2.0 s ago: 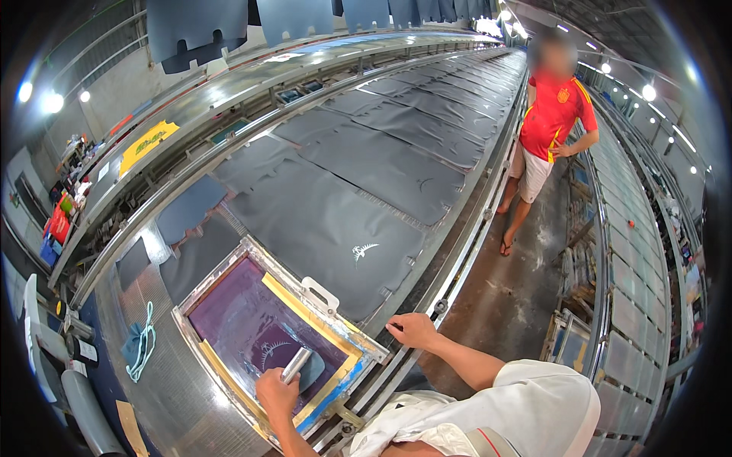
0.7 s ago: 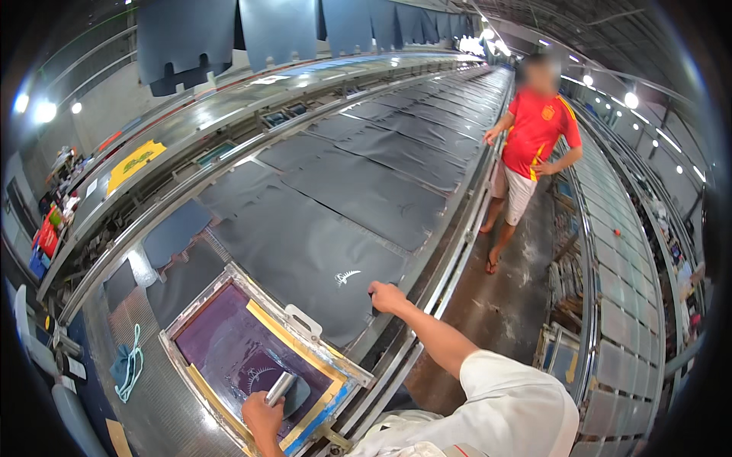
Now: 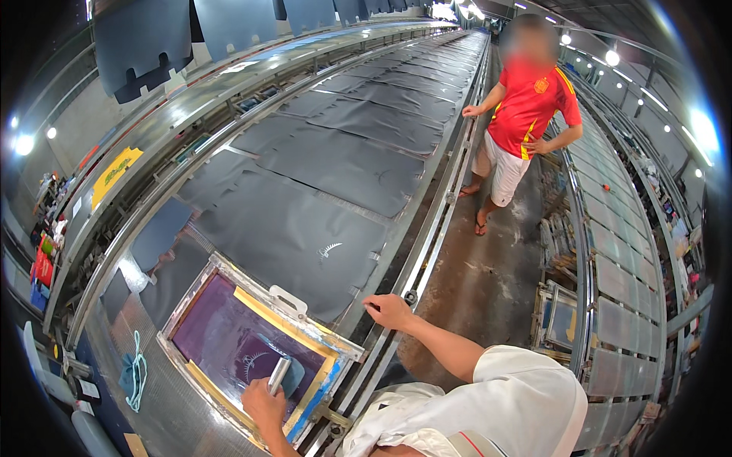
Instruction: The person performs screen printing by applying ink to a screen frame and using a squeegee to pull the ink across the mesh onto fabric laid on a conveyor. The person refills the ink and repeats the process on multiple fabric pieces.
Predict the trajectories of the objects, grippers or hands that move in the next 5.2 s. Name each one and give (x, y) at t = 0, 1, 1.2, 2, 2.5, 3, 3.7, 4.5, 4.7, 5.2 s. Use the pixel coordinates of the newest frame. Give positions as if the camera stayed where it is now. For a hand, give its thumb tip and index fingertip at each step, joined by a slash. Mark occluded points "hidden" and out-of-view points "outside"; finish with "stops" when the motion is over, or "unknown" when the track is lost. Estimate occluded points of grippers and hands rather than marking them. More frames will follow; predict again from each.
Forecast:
metal squeegee with blue blade: (280, 375) (312, 397) (279, 374) (258, 363) (279, 377) (231, 339) (291, 394) (241, 356) (233, 347) (288, 391)
left hand: (279, 389)/(269, 384) (312, 418)/(304, 402) (278, 396)/(271, 381) (255, 372)/(251, 367) (272, 386)/(267, 380) (233, 351)/(228, 348) (297, 410)/(290, 393) (237, 372)/(232, 359) (230, 363)/(223, 349) (291, 402)/(278, 394)
right hand: (368, 306)/(365, 302) (270, 283)/(275, 284) (272, 282)/(277, 283) (267, 356)/(265, 351) (288, 370)/(284, 365) (244, 341)/(242, 333) (277, 283)/(279, 279) (269, 282)/(273, 279) stops

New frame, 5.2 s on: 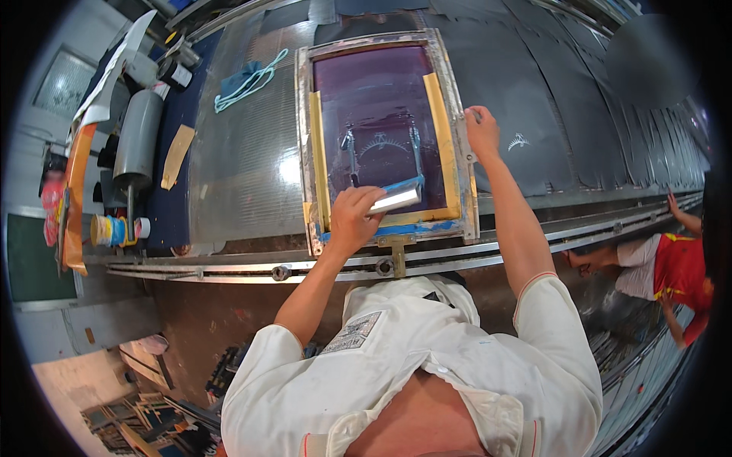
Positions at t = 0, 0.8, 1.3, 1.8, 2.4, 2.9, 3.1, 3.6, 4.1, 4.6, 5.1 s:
purple mesh printing screen with white handle: (380, 137) (371, 118) (280, 183) (257, 288) (102, 265) (84, 311) (102, 330) (123, 380) (161, 441) outside outside
metal squeegee with blue blade: (391, 199) (308, 177) (291, 316) (317, 361) (132, 326) (124, 345) (126, 355) (137, 392) (172, 443) outside outside
left hand: (381, 209)/(383, 192) (288, 177)/(296, 174) (282, 350)/(274, 329) (310, 385)/(308, 370) (127, 344)/(137, 333) (125, 357)/(131, 346) (129, 365)/(135, 358) (138, 398)/(144, 394) (174, 447)/(177, 444) outside outside
right hand: (467, 111)/(469, 111) (468, 93)/(469, 87) (518, 11)/(492, 1) (252, 95)/(238, 85) (75, 171)/(84, 168) (47, 251)/(52, 256) (90, 265)/(95, 261) (99, 333)/(102, 330) (130, 413)/(132, 409) (155, 451)/(156, 447) outside

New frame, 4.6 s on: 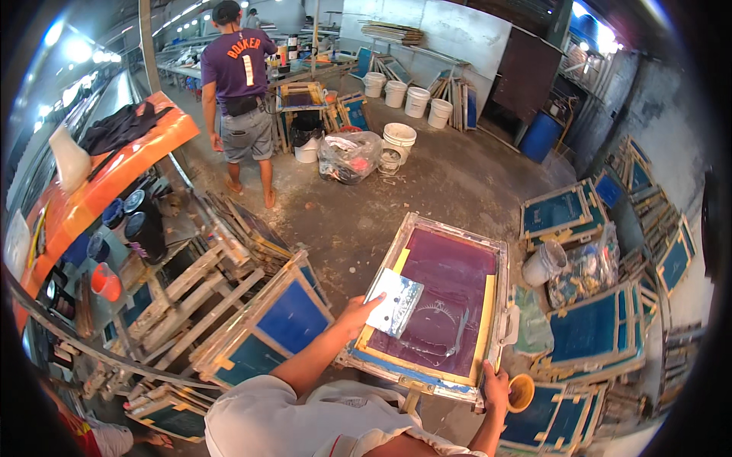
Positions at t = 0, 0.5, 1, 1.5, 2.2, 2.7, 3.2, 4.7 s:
purple mesh printing screen with white handle: (435, 306) (427, 217) (422, 169) (407, 145) (423, 130) (394, 123) (383, 119) (363, 111)
metal squeegee with blue blade: (392, 303) (405, 198) (406, 145) (395, 119) (403, 109) (383, 101) (373, 98) (371, 114)
left hand: (384, 297)/(388, 300) (396, 196)/(397, 207) (399, 148)/(400, 157) (389, 120)/(392, 130) (402, 111)/(400, 122) (379, 102)/(378, 112) (366, 99)/(366, 106) (370, 120)/(372, 115)
right hand: (487, 361)/(486, 363) (485, 225)/(485, 232) (468, 161)/(469, 168) (447, 129)/(448, 137) (457, 118)/(462, 123) (427, 107)/(428, 113) (415, 112)/(416, 117) (378, 117)/(377, 119)

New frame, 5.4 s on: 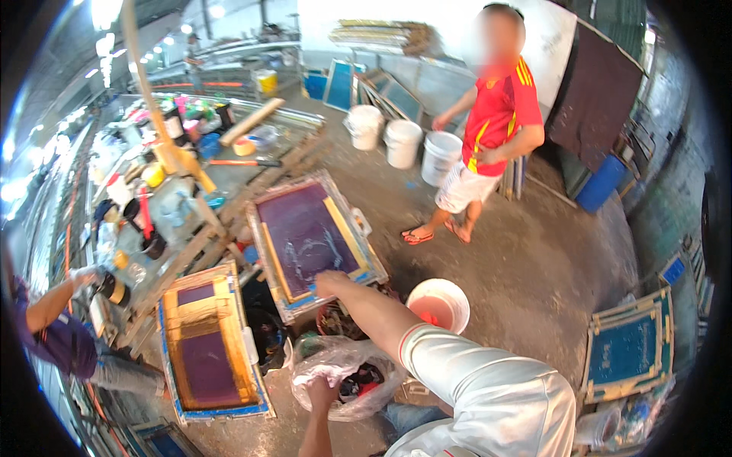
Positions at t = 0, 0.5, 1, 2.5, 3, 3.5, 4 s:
purple mesh printing screen with white handle: (311, 240) (282, 256) (296, 228) stops
left hand: (340, 381)/(327, 378) outside outside outside (131, 433)/(133, 431) (120, 379)/(124, 378) (96, 289)/(99, 285)
right hand: (321, 291)/(323, 286) (305, 336)/(307, 329) (377, 437)/(375, 434) outside outside outside outside

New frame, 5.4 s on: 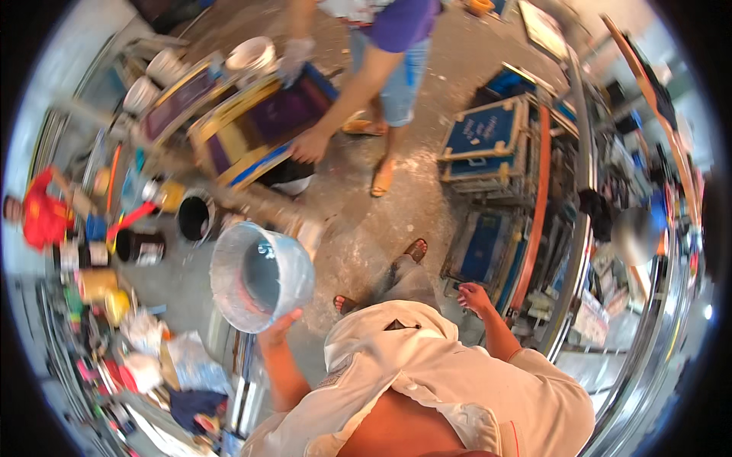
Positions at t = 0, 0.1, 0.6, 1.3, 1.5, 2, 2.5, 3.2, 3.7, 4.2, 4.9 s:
purple mesh printing screen with white handle: (181, 101) (181, 101) (181, 101) (181, 101) (181, 101) (181, 101) (181, 101) (181, 101) (181, 101) (184, 103) (190, 119)
clear plastic tub of blue ink: (262, 278) (345, 219) (508, 74) (484, 3) outside outside outside outside outside outside outside
left hand: (306, 312)/(260, 267) (368, 268)/(331, 205) (491, 101)/(480, 75) (461, 2)/(476, 4) outside outside outside outside outside outside outside
right hand: (463, 294)/(462, 298) (467, 291)/(465, 293) (502, 252)/(499, 256) (508, 124)/(505, 129) (509, 89)/(507, 94) (456, 2)/(455, 4) (388, 1)/(389, 4) outside outside/(208, 8) (212, 77)/(215, 82) (199, 97)/(204, 105)

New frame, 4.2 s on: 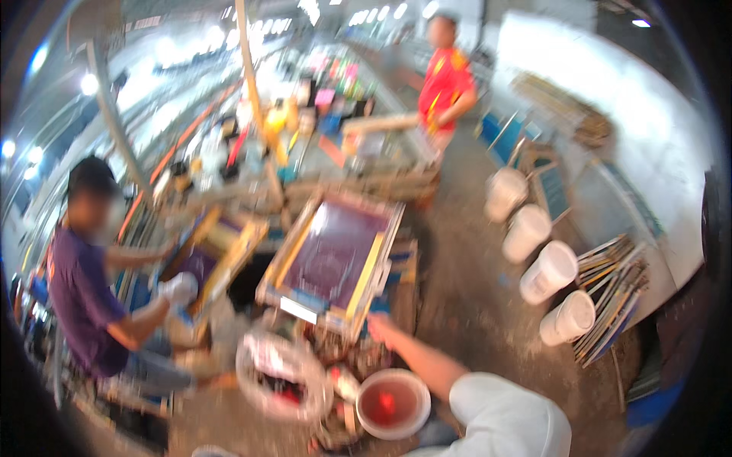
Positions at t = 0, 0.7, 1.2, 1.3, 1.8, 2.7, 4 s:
purple mesh printing screen with white handle: (334, 260) (326, 261) (358, 276) (356, 286) (375, 264) (369, 252) (369, 252)
metal squeegee with blue blade: (301, 305) (301, 305) (301, 305) (301, 305) (301, 305) (412, 280) (373, 284)
clear plastic tub of blue ink: (214, 452) outside outside (503, 451) (491, 363) (461, 380) (444, 376)
left hand: outside/(230, 441) outside outside/(471, 456) (524, 453)/(479, 451) (502, 367)/(463, 364) (462, 390)/(434, 371) (446, 385)/(417, 373)
right hand: (355, 319)/(357, 323) (350, 289)/(360, 298) (403, 275)/(400, 281) (408, 276)/(404, 279) (421, 249)/(415, 251) (432, 266)/(429, 261) (387, 266)/(381, 266)

